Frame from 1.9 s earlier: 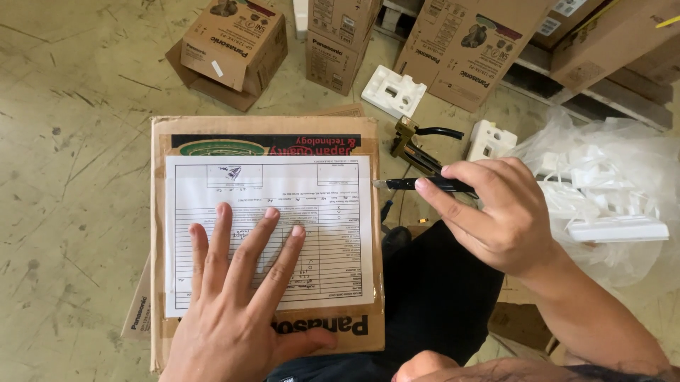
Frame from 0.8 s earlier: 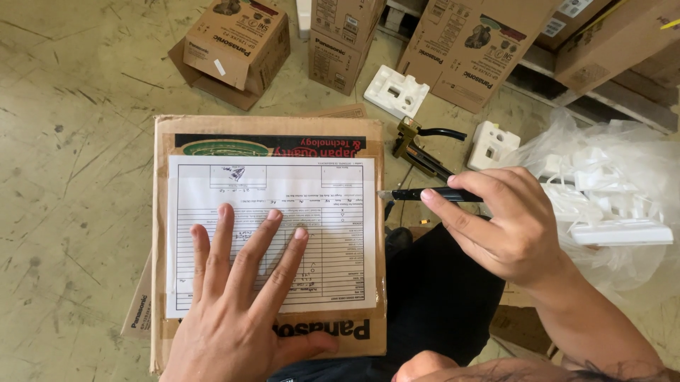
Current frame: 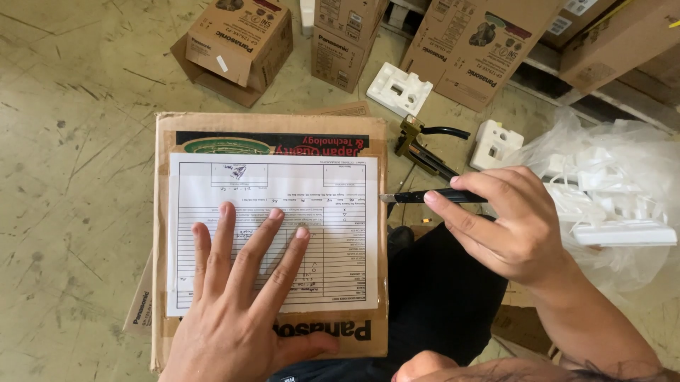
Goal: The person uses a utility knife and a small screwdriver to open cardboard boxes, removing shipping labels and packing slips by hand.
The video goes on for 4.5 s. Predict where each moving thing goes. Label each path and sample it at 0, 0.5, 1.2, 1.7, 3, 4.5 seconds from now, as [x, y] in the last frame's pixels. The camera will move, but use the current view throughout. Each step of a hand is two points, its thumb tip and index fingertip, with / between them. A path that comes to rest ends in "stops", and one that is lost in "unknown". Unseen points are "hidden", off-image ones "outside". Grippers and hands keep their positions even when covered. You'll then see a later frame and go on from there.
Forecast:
black utility knife: [433, 197] [432, 200] [431, 195] [431, 188] [432, 164] [425, 238]
large Panasonic cardboard box: [271, 238] [272, 238] [273, 238] [272, 240] [270, 247] [251, 247]
white printed packing slip: [273, 233] [274, 234] [275, 234] [274, 236] [273, 241] [263, 247]
left hand: [343, 353]/[304, 235] [345, 353]/[305, 234] [345, 353]/[308, 236] [345, 356]/[308, 236] [342, 365]/[308, 238] [270, 373]/[290, 257]
right hand: [443, 206]/[431, 200] [439, 209]/[429, 202] [436, 207]/[420, 193] [432, 199]/[419, 183] [437, 174]/[420, 168] [444, 250]/[420, 244]

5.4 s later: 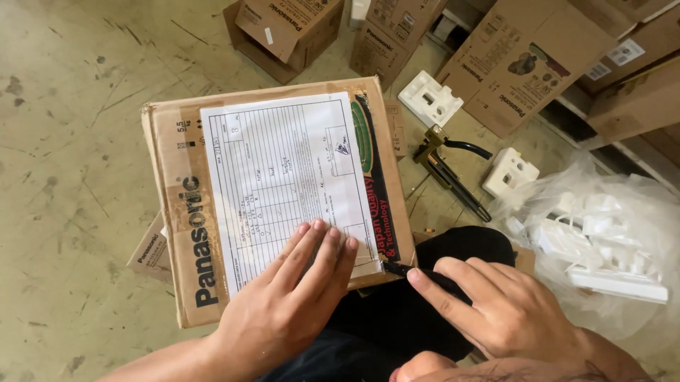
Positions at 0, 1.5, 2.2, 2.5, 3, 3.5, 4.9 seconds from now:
black utility knife: [423, 276] [422, 261] [419, 258] [415, 250] [417, 226] [409, 201] [396, 155]
left hand: [335, 281]/[351, 239] [361, 270]/[371, 257] [362, 268]/[372, 256] [361, 268]/[372, 260] [363, 273]/[375, 262] [363, 276]/[374, 263] [363, 281]/[372, 267]
right hand: [442, 313]/[414, 270] [439, 288]/[413, 258] [438, 284]/[411, 248] [431, 273]/[406, 243] [430, 248]/[403, 222] [431, 223]/[393, 198] [414, 169]/[378, 152]

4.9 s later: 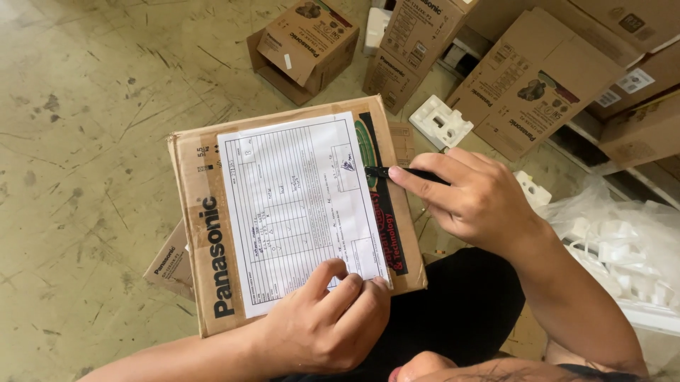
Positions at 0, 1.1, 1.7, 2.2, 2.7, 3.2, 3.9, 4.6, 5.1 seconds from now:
black utility knife: [410, 174] [413, 137] [421, 99] [421, 134] [417, 127] [415, 110] [421, 114] [364, 274] [461, 184]
large Panasonic cardboard box: [296, 214] [302, 219] [306, 226] [310, 224] [310, 223] [311, 226] [304, 200] [321, 178] [289, 178]
white printed packing slip: [303, 211] [311, 217] [313, 224] [318, 223] [318, 220] [321, 222] [310, 173] [320, 166] [281, 159]
left hand: [374, 293]/[384, 279] [377, 304]/[390, 290] [378, 313]/[390, 306] [384, 316]/[394, 310] [381, 308]/[395, 302] [383, 310]/[390, 304] [283, 231]/[284, 238] [214, 113]/[220, 94] [232, 148]/[178, 95]
right hand: [427, 188]/[393, 170] [428, 152]/[397, 133] [445, 121]/[423, 103] [434, 146]/[410, 136] [429, 144]/[397, 128] [437, 132]/[416, 116] [403, 128]/[407, 129] [340, 284]/[365, 274] [407, 152]/[414, 181]

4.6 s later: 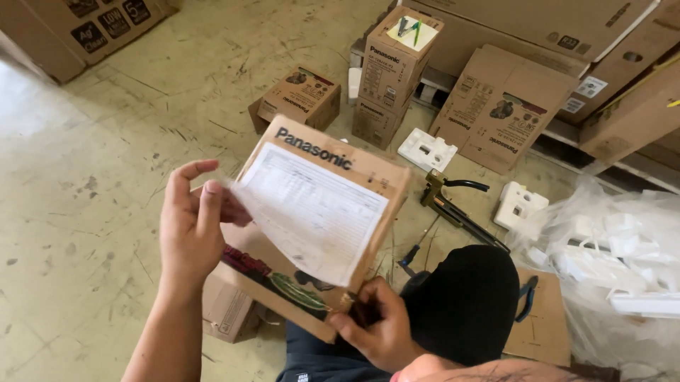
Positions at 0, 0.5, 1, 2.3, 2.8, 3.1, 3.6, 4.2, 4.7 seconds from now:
black utility knife: [361, 309] [428, 213] [412, 211] [400, 272] [398, 275] [390, 278] [390, 277] [394, 278] [396, 278]
large Panasonic cardboard box: [308, 225] [279, 228] [279, 244] [305, 255] [300, 252] [301, 252] stops
white printed packing slip: [306, 214] [270, 213] [287, 234] [282, 248] [282, 245] [278, 250] [284, 246] [286, 249] [286, 251]
left hand: [212, 184]/[216, 168] [225, 211]/[184, 174] [240, 226]/[177, 166] [228, 286]/[231, 249] [229, 295]/[231, 256] [226, 295]/[231, 258] [232, 292]/[237, 257] [236, 293]/[241, 258] [237, 301]/[241, 261]
right hand: [339, 321]/[362, 309] [376, 192]/[388, 216] [384, 201]/[408, 225] [418, 302]/[407, 277] [408, 319]/[403, 282] [401, 324]/[394, 285] [399, 325]/[396, 284] [405, 335]/[400, 287] [406, 329]/[402, 287]

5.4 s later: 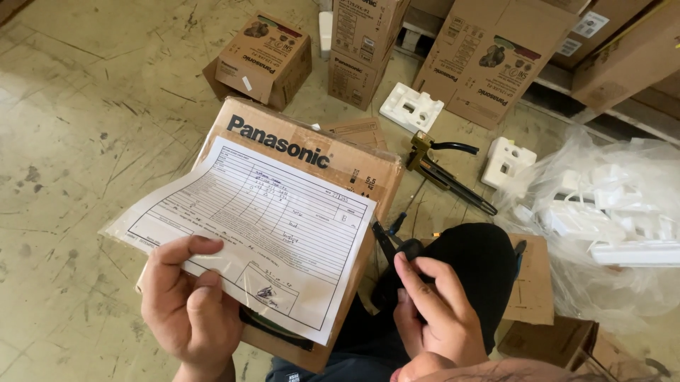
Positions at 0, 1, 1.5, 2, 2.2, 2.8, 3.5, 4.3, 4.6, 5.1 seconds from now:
black utility knife: [389, 249] [402, 222] [396, 201] [400, 239] [383, 278] [389, 253] [389, 266] [396, 271] [393, 280] [392, 282]
large Panasonic cardboard box: [282, 231] [273, 235] [267, 237] [256, 236] [267, 217] [261, 217] [262, 209] [268, 215] stops
white printed packing slip: [258, 232] [256, 231] [250, 230] [266, 203] [259, 191] [255, 217] [252, 213] [259, 219] stops
left hand: [208, 291]/[206, 248] [209, 289]/[215, 251] [209, 281]/[217, 241] [199, 234]/[155, 173] [204, 200]/[168, 157] [291, 322]/[302, 274] [284, 314]/[283, 285] [284, 306]/[295, 274] [287, 309]/[297, 275] [291, 309]/[304, 279]
right hand: [404, 298]/[395, 257] [432, 254]/[407, 223] [433, 225]/[405, 199] [432, 277]/[406, 243] [425, 324]/[393, 290] [426, 283]/[398, 257] [425, 303]/[397, 272] [433, 298]/[401, 271] [425, 318]/[395, 283] [418, 331]/[391, 287]

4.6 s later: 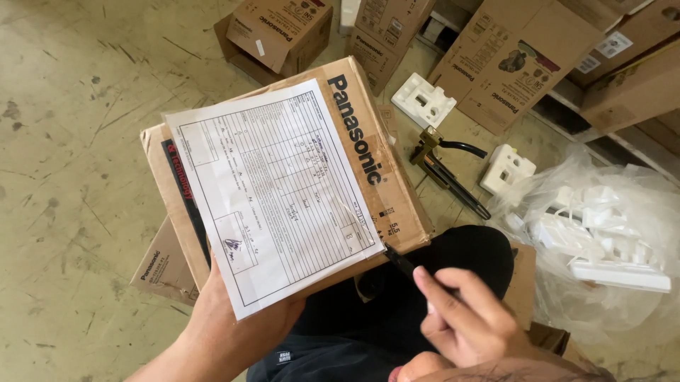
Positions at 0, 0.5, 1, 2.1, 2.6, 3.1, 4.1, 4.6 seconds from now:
black utility knife: [408, 268] [405, 271] [408, 268] [393, 260] [395, 259] [398, 258] [401, 239] [408, 226]
large Panasonic cardboard box: [285, 193] [282, 193] [284, 194] [304, 176] [314, 174] [309, 177] [291, 186] [284, 188]
white printed packing slip: [274, 196] [272, 199] [278, 201] [299, 175] [305, 175] [298, 179] [281, 187] [275, 190]
left hand: [296, 290]/[308, 256] [300, 290]/[315, 261] [314, 289]/[328, 256] [372, 285]/[355, 265] [381, 245]/[377, 224] [366, 241]/[374, 230] [360, 249]/[367, 232] [360, 251]/[362, 234]
right hand: [435, 308]/[414, 273] [425, 320]/[406, 276] [427, 309]/[414, 272] [408, 317]/[402, 267] [409, 307]/[402, 266] [416, 304]/[408, 264] [435, 269]/[411, 240] [445, 260]/[423, 227]

